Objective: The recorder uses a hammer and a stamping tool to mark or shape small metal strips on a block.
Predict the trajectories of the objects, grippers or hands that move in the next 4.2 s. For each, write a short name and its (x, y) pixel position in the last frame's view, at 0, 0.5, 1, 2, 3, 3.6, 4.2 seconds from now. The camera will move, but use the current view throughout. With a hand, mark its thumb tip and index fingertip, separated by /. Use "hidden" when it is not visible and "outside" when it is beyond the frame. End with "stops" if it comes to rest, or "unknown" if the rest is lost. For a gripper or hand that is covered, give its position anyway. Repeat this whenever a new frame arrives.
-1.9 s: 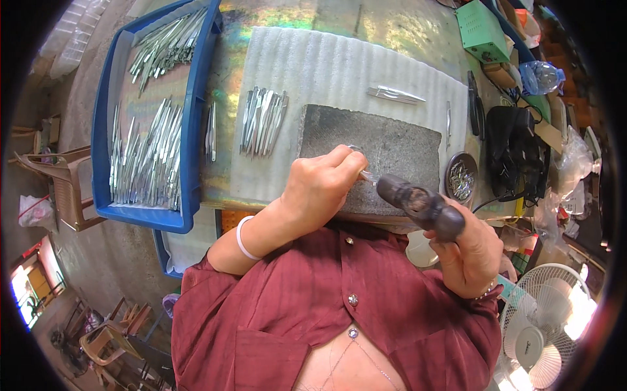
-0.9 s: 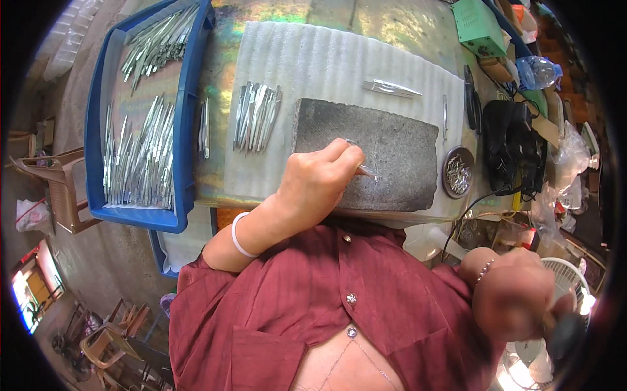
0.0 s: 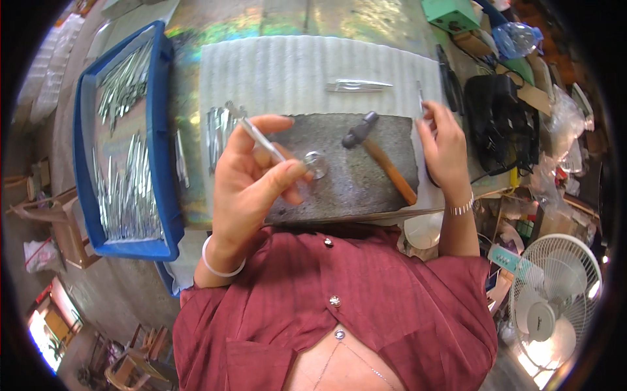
metal tweezers: (266, 145) (289, 156) (332, 169) (325, 194) (333, 199) (353, 200) (382, 195)
thin metal rod tool: (421, 103) (442, 89) (340, 183) (321, 179) hidden hidden hidden
left hand: (297, 156)/(292, 131) (301, 174)/(308, 161) (326, 188)/(333, 170) (325, 203)/(324, 193) (342, 181)/(331, 183) (367, 174)/(353, 186) (402, 174)/(386, 184)
right hand: (422, 124)/(426, 108) (443, 96)/(444, 89) (350, 179)/(347, 171) (328, 191)/(336, 175) (340, 140)/(344, 151) (370, 142)/(373, 158) (406, 145)/(406, 161)

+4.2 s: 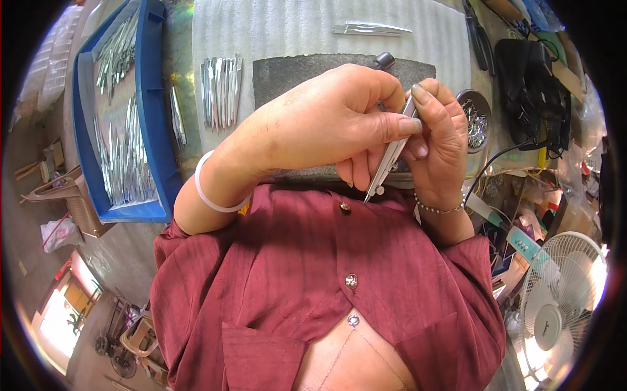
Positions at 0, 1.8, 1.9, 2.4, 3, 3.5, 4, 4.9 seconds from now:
ball-peen hammer with wooden handle: (385, 63) (385, 63) (385, 63) (385, 63) (385, 63) (385, 63) (394, 101) (488, 123)
metal tweezers: (392, 149) (316, 170) (313, 165) (303, 156) (289, 131) (175, 102) (208, 87) hidden
left hand: (417, 123)/(396, 136) (320, 182)/(318, 176) (318, 175)/(315, 171) (310, 168)/(308, 165) (277, 155)/(282, 143) (184, 104)/(184, 97) (214, 74)/(205, 70) (353, 19)/(339, 10)
right hand: (423, 89)/(423, 109) (311, 135)/(315, 141) (307, 131)/(312, 137) (296, 122)/(296, 129) (291, 109)/(289, 111) (346, 113)/(339, 87) (406, 119)/(410, 89) (483, 126)/(487, 116)

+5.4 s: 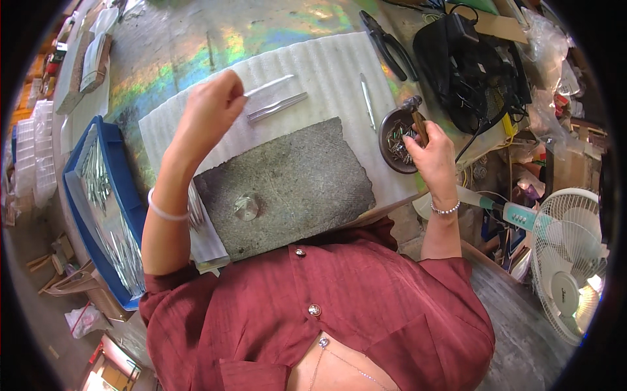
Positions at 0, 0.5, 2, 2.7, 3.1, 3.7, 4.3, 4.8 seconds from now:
ball-peen hammer with wooden handle: (419, 123) (414, 122) (256, 190) (267, 209) (272, 186) (290, 174) (300, 177) (300, 177)
metal tweezers: (263, 88) (194, 208) (214, 219) (217, 219) (195, 223) (207, 212) (219, 218) (224, 219)
left hand: (244, 101)/(236, 98) (175, 220)/(168, 220) (216, 225)/(227, 214) (218, 218)/(230, 211) (201, 223)/(207, 216) (236, 213)/(232, 208) (243, 212)/(241, 210) (245, 211)/(241, 210)
right hand: (410, 139)/(420, 128) (414, 137)/(419, 135) (248, 224)/(252, 219) (244, 226)/(244, 213) (270, 216)/(263, 185) (290, 199)/(282, 178) (291, 201)/(286, 187) (290, 202)/(286, 186)

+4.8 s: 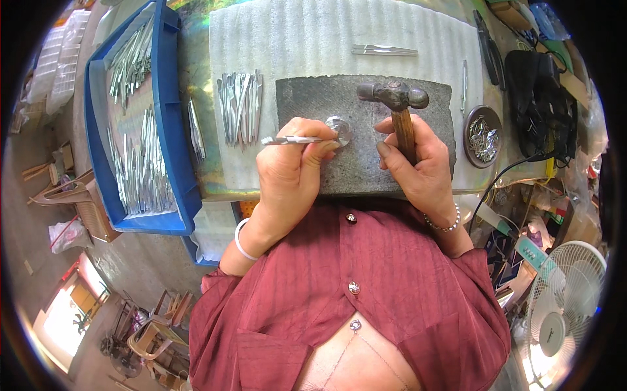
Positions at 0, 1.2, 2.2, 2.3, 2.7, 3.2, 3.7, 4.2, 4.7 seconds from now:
ball-peen hammer with wooden handle: (402, 125) (414, 201) hidden (481, 370) (428, 131) (396, 89) stops
metal tweezers: (299, 141) (354, 152) (356, 150) (358, 151) (248, 110) (274, 117) (310, 145) (351, 152) (350, 165)
thin metal rod tool: (464, 85) (464, 85) (464, 85) (464, 85) (464, 85) (464, 85) (479, 69) (362, 140) (363, 141)
left hand: (330, 139)/(329, 136) (337, 150)/(342, 143) (344, 149)/(342, 145) (347, 149)/(344, 144) (289, 122)/(307, 128) (303, 127)/(292, 87) (321, 162)/(329, 138) (348, 165)/(357, 143) (355, 171)/(356, 159)
right hand: (380, 147)/(382, 129) (434, 224)/(436, 178) (469, 324)/(493, 308) (481, 319)/(509, 328) (437, 157)/(435, 114) (438, 120)/(444, 94) (479, 73)/(480, 65) (365, 150)/(366, 128) (359, 151)/(367, 147)

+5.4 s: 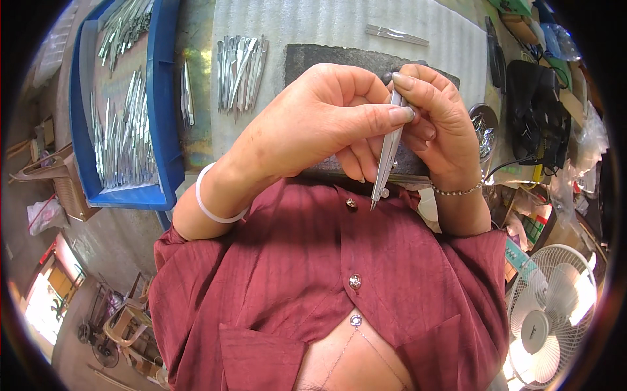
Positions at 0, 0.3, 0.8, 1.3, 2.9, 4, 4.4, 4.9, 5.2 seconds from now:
metal tweezers: (388, 149) (401, 148) (412, 143) (430, 172) (329, 121) (322, 147) (316, 155) stops
left hand: (410, 110)/(395, 126) (431, 111)/(408, 126) (443, 107)/(419, 123) (462, 158)/(436, 161) (301, 109)/(296, 105) (324, 161)/(327, 148) (325, 166)/(319, 156) (326, 175)/(335, 157) (319, 169)/(333, 151)
right hand: (407, 76)/(409, 93) (422, 77)/(423, 95) (438, 80)/(434, 96) (471, 123)/(459, 130) (370, 152)/(363, 113) (314, 113)/(313, 117) (311, 108)/(307, 114) (311, 126)/(321, 130) (302, 127)/(321, 127)

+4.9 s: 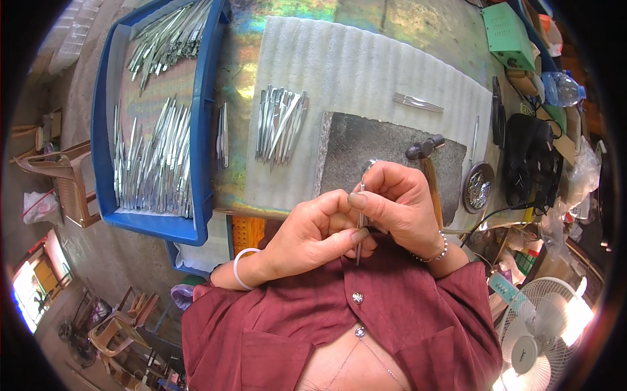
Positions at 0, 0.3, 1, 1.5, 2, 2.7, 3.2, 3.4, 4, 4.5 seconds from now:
ball-peen hammer with wooden handle: (429, 172) (429, 172) (429, 172) (429, 172) (429, 172) (429, 172) (440, 179) (454, 197) (492, 183) (487, 176)
metal tweezers: (361, 221) (357, 222) (354, 227) (352, 220) (322, 186) (274, 119) hidden hidden hidden hidden
metal tweezers: (418, 102) (418, 102) (418, 102) (418, 102) (418, 102) (418, 102) (418, 102) (418, 102) (383, 47) (352, 182)
left hand: (359, 234)/(367, 219) (355, 229)/(366, 214) (357, 237)/(353, 224) (353, 225)/(353, 217) (307, 193)/(317, 175) (285, 117)/(275, 106) (348, 89)/(346, 70) (410, 87)/(405, 73) (359, 47)/(351, 37) (341, 185)/(345, 180)
right hand: (355, 197)/(362, 199) (348, 197)/(362, 197) (357, 186)/(352, 193) (363, 177)/(360, 187) (378, 170)/(368, 168) (429, 193)/(440, 166) (440, 201)/(446, 170) (444, 200)/(448, 184) (483, 183)/(488, 177) (479, 180)/(482, 180)

